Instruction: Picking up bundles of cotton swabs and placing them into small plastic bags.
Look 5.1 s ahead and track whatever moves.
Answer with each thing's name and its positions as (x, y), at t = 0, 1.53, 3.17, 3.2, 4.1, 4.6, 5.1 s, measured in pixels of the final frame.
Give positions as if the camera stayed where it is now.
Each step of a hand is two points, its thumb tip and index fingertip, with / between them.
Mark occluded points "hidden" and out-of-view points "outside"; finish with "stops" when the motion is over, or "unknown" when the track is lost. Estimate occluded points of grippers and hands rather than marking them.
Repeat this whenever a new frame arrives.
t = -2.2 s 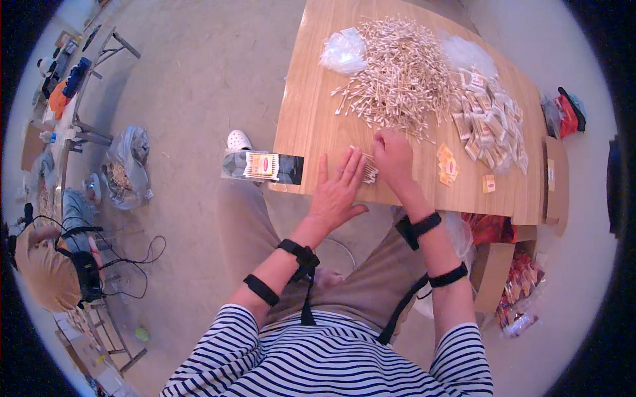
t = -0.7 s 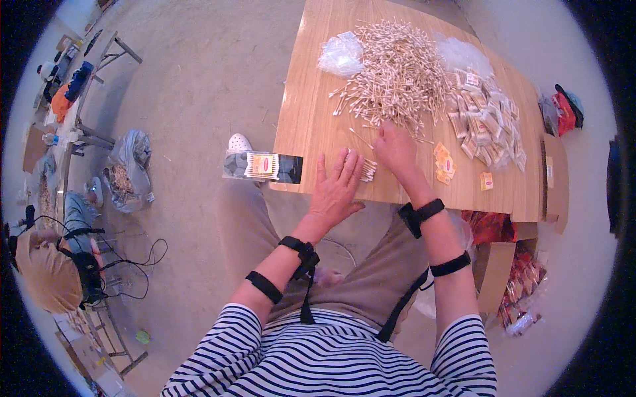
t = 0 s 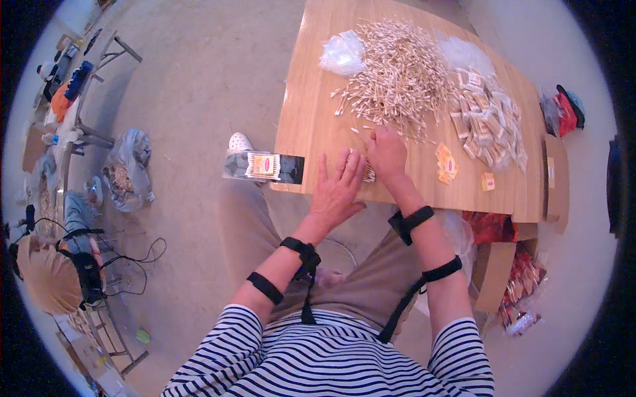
bundle of cotton swabs: (364, 168) (362, 165) (354, 172) (354, 172) (352, 172) (351, 171) (346, 171)
left hand: (361, 207)/(362, 157) (362, 208)/(362, 156) (341, 204)/(352, 161) (341, 203)/(351, 160) (340, 203)/(350, 157) (338, 197)/(347, 156) (333, 188)/(344, 157)
right hand: (371, 140)/(373, 139) (374, 140)/(375, 140) (346, 208)/(360, 160) (346, 207)/(360, 160) unknown

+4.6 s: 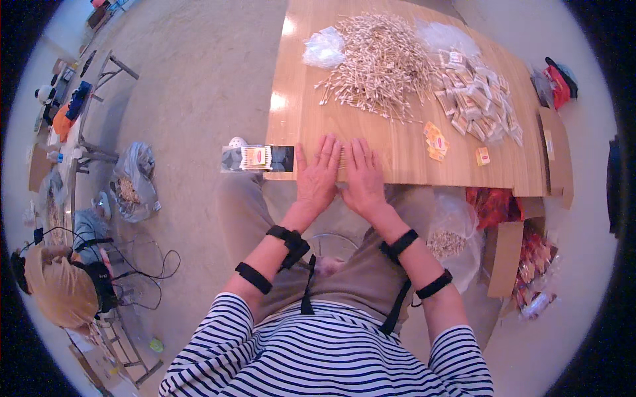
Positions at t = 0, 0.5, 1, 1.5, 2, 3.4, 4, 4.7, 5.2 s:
bundle of cotton swabs: (343, 159) (338, 159) (335, 158) (330, 157) (325, 158) (327, 158) stops
left hand: (334, 186)/(338, 144) (327, 177)/(335, 145) (325, 178)/(329, 143) (316, 183)/(314, 144) (316, 175)/(314, 142) (321, 175)/(316, 142) (322, 177)/(314, 143) (322, 177)/(325, 142) (325, 185)/(322, 148)
right hand: (343, 186)/(347, 147) (342, 181)/(344, 143) (341, 182)/(343, 146) (339, 176)/(344, 142) (329, 178)/(337, 144) (335, 178)/(336, 144) (331, 179)/(333, 144) (331, 179)/(332, 143) (337, 184)/(333, 144)

